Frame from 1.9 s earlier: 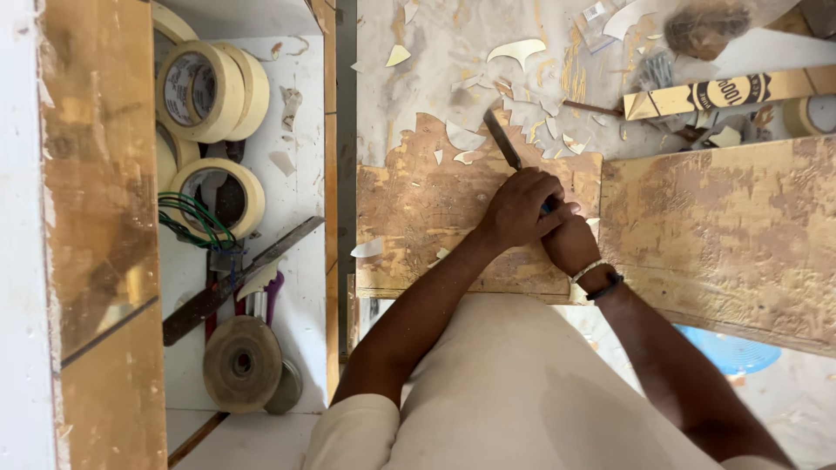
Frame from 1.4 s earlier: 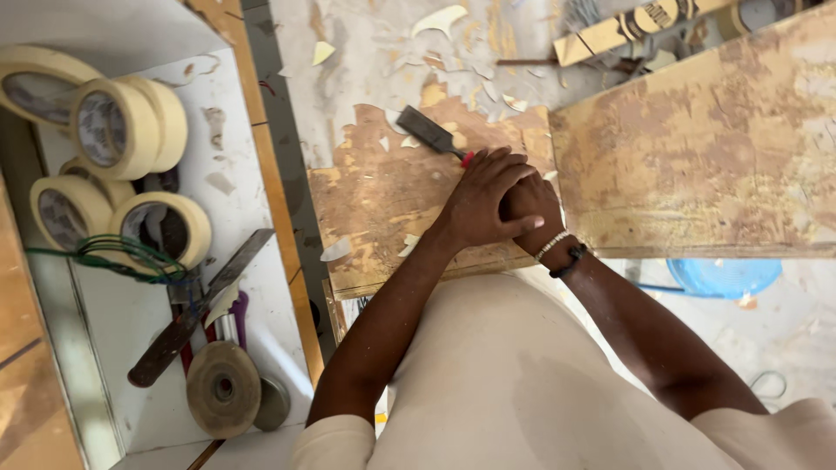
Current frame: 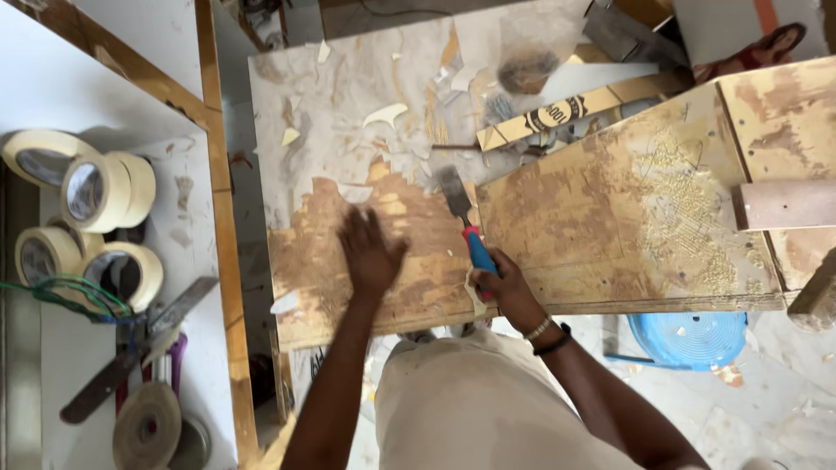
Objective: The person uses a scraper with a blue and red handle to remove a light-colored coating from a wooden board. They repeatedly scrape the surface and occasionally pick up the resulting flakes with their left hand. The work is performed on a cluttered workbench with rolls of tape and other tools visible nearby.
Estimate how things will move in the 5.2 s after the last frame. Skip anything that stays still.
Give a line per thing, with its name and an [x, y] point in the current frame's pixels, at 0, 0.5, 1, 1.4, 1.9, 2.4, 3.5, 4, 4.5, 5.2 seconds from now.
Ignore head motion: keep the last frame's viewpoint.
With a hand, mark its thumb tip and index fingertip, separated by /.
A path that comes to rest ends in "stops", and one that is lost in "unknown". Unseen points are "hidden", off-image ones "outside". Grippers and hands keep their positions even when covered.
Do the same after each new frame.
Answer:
scraper with blue and red handle: [470, 232] [453, 242] [399, 245] [388, 235] [383, 226] [386, 223] [383, 224] [377, 214] [363, 199] [346, 193]
left hand: [407, 240]/[368, 211] [413, 255]/[383, 224] [400, 238]/[421, 249] [386, 227]/[418, 231] [380, 221]/[409, 225] [382, 217]/[407, 221] [388, 223]/[405, 234] [386, 224]/[394, 232] [364, 212]/[381, 221] [331, 190]/[316, 165]
right hand: [476, 272]/[475, 265] [458, 287]/[459, 268] [410, 285]/[403, 246] [406, 259]/[393, 232] [396, 249]/[388, 226] [399, 247]/[391, 222] [400, 241]/[390, 223] [393, 229]/[384, 222] [372, 214]/[366, 200] [354, 209]/[353, 206]

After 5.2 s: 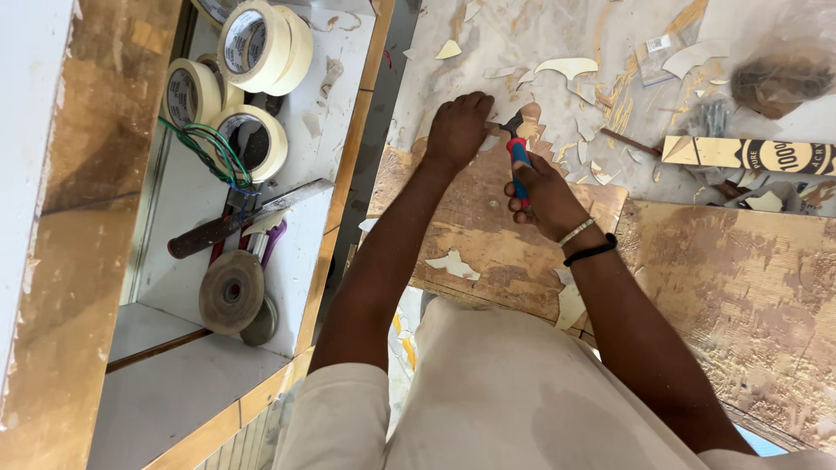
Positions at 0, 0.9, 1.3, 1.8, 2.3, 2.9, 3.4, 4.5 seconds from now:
scraper with blue and red handle: [516, 144] [526, 134] [523, 147] [529, 158] [532, 170] [480, 195] [477, 190] [455, 205]
large jagged cream coating flake: [502, 104] [467, 15] [489, 75] [473, 211] [516, 220] stops
left hand: [489, 130]/[490, 96] outside/[441, 6] [483, 101]/[483, 90] [462, 220]/[455, 215] [502, 192]/[484, 155] [467, 193]/[500, 192] [468, 191]/[491, 189] [453, 203]/[471, 207]
right hand: [518, 165]/[512, 159] [537, 152]/[527, 147] [532, 171]/[521, 156] [542, 186]/[528, 170] [553, 208]/[536, 182] [496, 226]/[479, 202] [488, 218]/[477, 198] [462, 232]/[453, 223]

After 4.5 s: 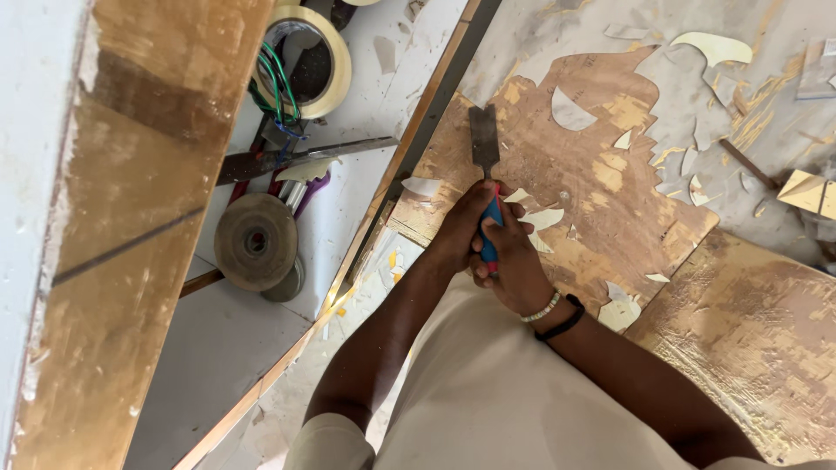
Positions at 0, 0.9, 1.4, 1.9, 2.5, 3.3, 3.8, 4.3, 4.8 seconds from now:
scraper with blue and red handle: [490, 187] [495, 173] [489, 167] [487, 172] [491, 185] [494, 165] [495, 159] [515, 143] [518, 162]
left hand: [488, 183]/[504, 192] [497, 163]/[511, 178] [486, 160]/[506, 174] [497, 169]/[500, 182] [503, 174]/[510, 186] [502, 151]/[509, 172] [507, 151]/[509, 173] [537, 135]/[530, 156] [533, 151]/[532, 171]
right hand: [489, 220]/[481, 206] [500, 203]/[502, 205] [495, 199]/[491, 196] [492, 209]/[490, 216] [501, 217]/[495, 218] [502, 189]/[502, 198] [509, 189]/[500, 201] [534, 172]/[518, 185] [524, 183]/[520, 193]

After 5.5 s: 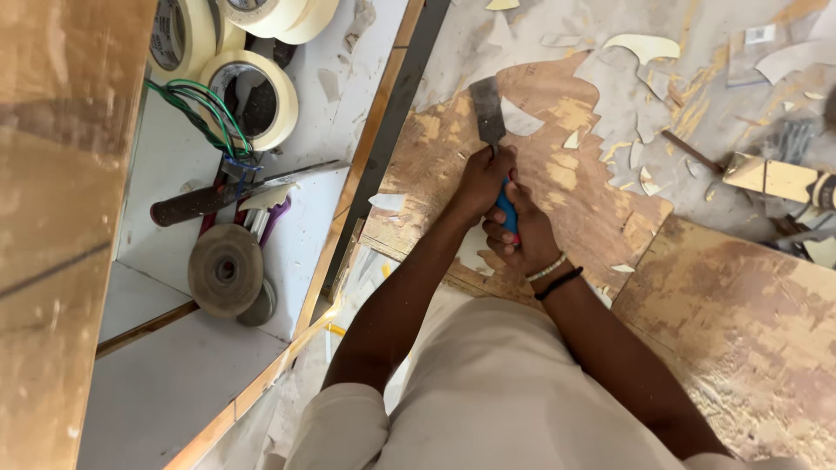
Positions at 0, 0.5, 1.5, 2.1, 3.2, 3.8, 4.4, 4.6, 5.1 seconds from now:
scraper with blue and red handle: [496, 158] [500, 166] [486, 183] [497, 141] [477, 176] [461, 187] [463, 180] [462, 177] [479, 155]
left hand: [512, 151]/[511, 175] [520, 154]/[518, 178] [499, 174]/[499, 193] [515, 140]/[500, 153] [489, 166]/[487, 187] [472, 174]/[477, 193] [474, 170]/[480, 188] [473, 165]/[479, 187] [497, 152]/[484, 157]
right hand: [513, 187]/[504, 194] [520, 197]/[507, 208] [502, 208]/[490, 219] [521, 176]/[496, 192] [491, 195]/[481, 210] [473, 206]/[471, 218] [471, 198]/[469, 208] [471, 196]/[468, 209] [502, 189]/[481, 207]

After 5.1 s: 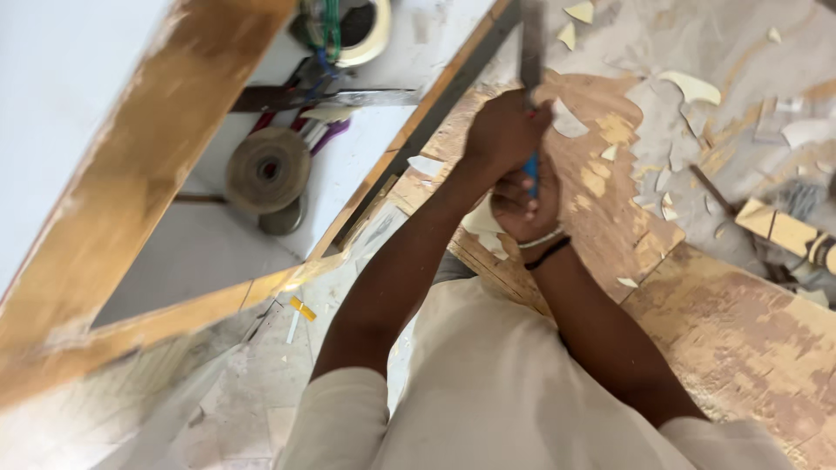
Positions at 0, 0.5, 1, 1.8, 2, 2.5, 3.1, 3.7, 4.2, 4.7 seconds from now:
scraper with blue and red handle: [530, 107] [494, 148] [500, 136] [513, 126] [507, 146] [491, 140] [492, 140] [494, 160] [497, 152] [505, 138]
left hand: [550, 106]/[532, 113] [506, 134]/[507, 157] [514, 121]/[512, 148] [524, 125]/[509, 145] [520, 138]/[511, 158] [506, 130]/[500, 149] [506, 127]/[499, 146] [504, 144]/[500, 163] [505, 139]/[505, 158] [504, 125]/[522, 149]
right hand: [542, 148]/[520, 158] [510, 164]/[497, 178] [514, 149]/[499, 164] [526, 158]/[507, 171] [520, 166]/[501, 179] [496, 146]/[478, 161] [501, 155]/[477, 172] [498, 177]/[482, 187] [497, 169]/[484, 174] [509, 157]/[499, 162]

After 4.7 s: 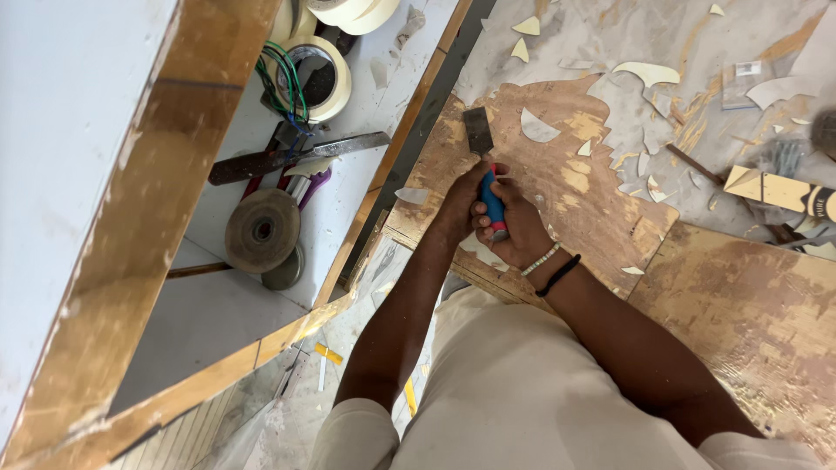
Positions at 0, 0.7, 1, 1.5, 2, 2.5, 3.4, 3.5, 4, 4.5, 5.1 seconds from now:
scraper with blue and red handle: [487, 167] [485, 164] [483, 172] [485, 163] [495, 127] [492, 160] [501, 162] [499, 161] [499, 145] [550, 125] [490, 154]
left hand: [483, 156]/[505, 173] [491, 160]/[499, 172] [489, 162]/[495, 182] [467, 165]/[503, 179] [501, 125]/[512, 151] [488, 157]/[508, 176] [500, 157]/[516, 184] [496, 154]/[513, 178] [504, 136]/[512, 168] [558, 125]/[546, 157] [486, 147]/[503, 172]
right hand: [495, 184]/[486, 190] [494, 181]/[483, 203] [489, 182]/[480, 199] [490, 188]/[481, 201] [513, 146]/[499, 164] [504, 184]/[497, 190] [509, 187]/[496, 196] [503, 185]/[494, 190] [511, 165]/[495, 178] [562, 154]/[542, 169] [499, 179]/[490, 189]

